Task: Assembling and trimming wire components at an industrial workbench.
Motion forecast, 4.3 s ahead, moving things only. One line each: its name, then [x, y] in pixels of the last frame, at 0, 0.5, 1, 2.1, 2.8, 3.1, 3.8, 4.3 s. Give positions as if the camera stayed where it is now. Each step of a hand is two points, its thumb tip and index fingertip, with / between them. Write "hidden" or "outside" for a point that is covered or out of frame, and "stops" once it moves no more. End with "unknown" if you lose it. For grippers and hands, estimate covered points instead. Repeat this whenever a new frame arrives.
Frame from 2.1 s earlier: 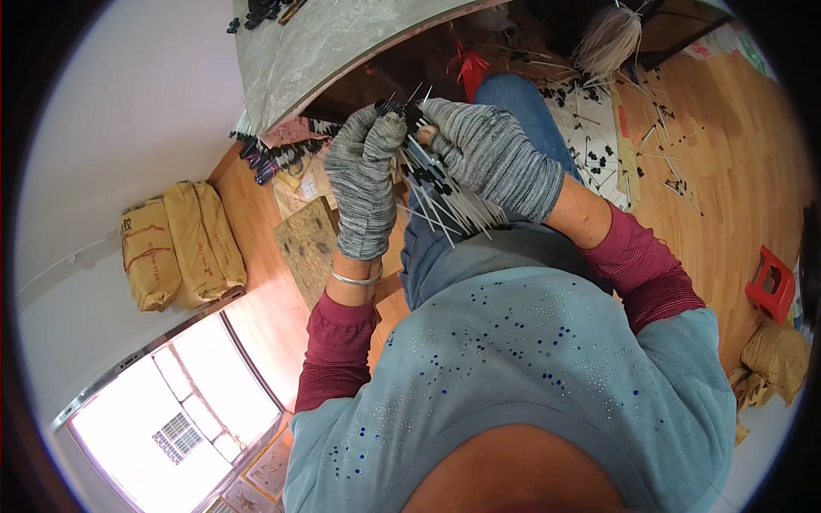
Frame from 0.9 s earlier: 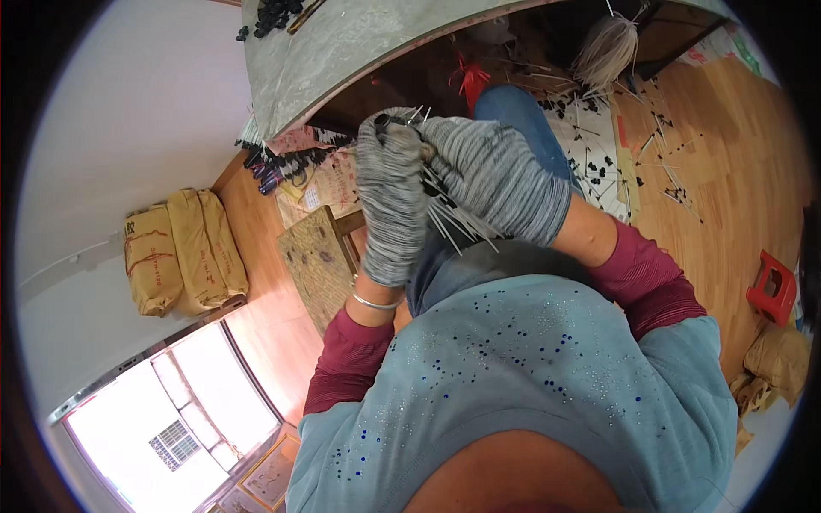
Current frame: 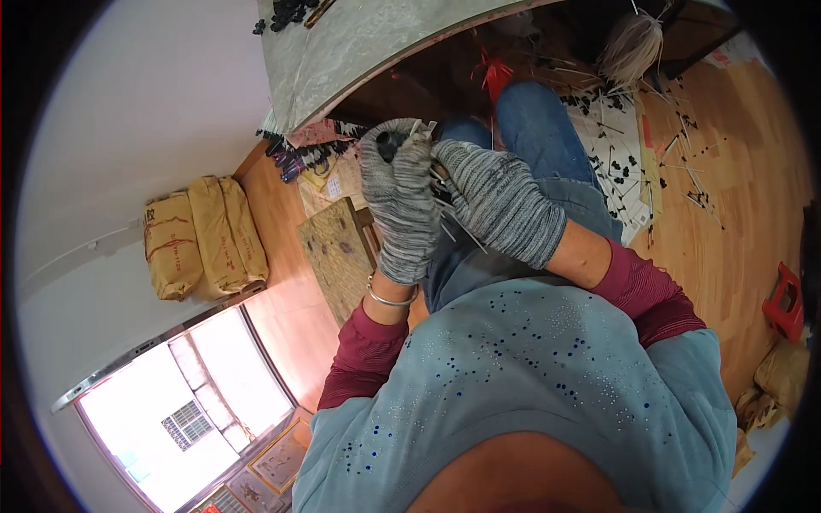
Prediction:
bundle of white ribs with black hub: [436, 190] [438, 190] [449, 187] [447, 179] [420, 171] [431, 166] [418, 182] [417, 183]
left hand: [423, 145]/[428, 137] [429, 136]/[436, 133] [465, 150]/[452, 130] [443, 149]/[435, 134] [406, 140]/[398, 136] [430, 137]/[423, 132] [409, 147]/[402, 134] [431, 133]/[422, 117]
right hand: [450, 199]/[445, 162] [458, 191]/[451, 162] [475, 185]/[460, 172] [446, 140]/[441, 120] outside outside outside outside

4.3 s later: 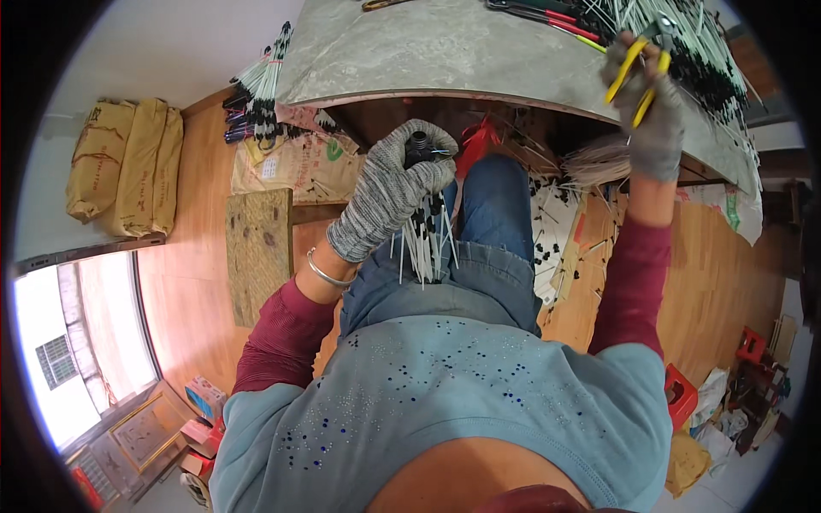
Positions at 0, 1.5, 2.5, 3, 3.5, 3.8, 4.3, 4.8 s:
bundle of white ribs with black hub: [425, 212] [427, 235] [436, 247] [442, 253] [429, 238] [436, 248] [424, 235] [422, 244]
yellow-handled cutting pliers: [644, 64] [496, 237] [514, 254] [517, 258] [501, 219] [508, 241] [495, 213] [497, 228]
left hand: [463, 176]/[456, 156] [479, 252]/[487, 198] [488, 267]/[489, 208] [495, 277]/[493, 215] [482, 239]/[471, 188] [487, 264]/[485, 205] [483, 237]/[471, 189] [475, 249]/[472, 211]
right hand: [672, 78]/[649, 62] [514, 309]/[493, 288] [539, 292]/[498, 289] [554, 259]/[519, 265] [512, 269]/[518, 209] [553, 276]/[508, 283] [511, 266]/[518, 205] [523, 279]/[510, 262]

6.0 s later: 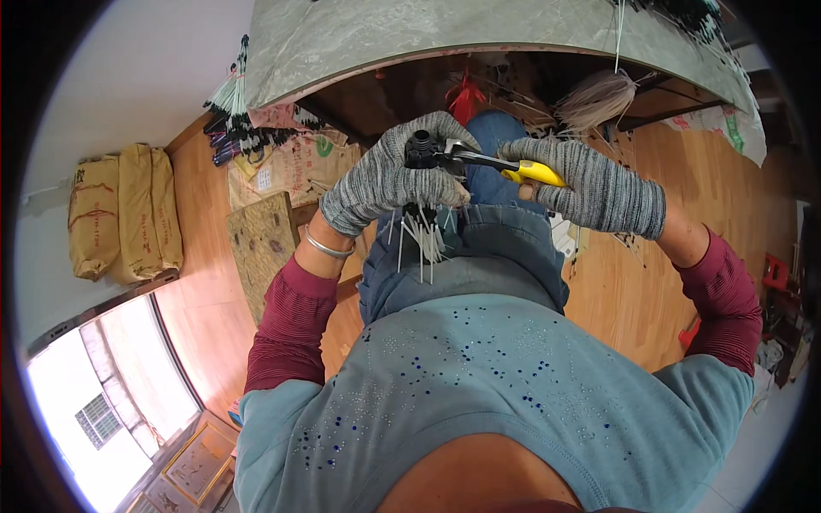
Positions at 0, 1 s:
yellow-handled cutting pliers: [500, 165] [519, 200]
left hand: [477, 206]/[479, 159] [490, 217]/[490, 188]
right hand: [530, 211]/[512, 167] [549, 234]/[530, 250]

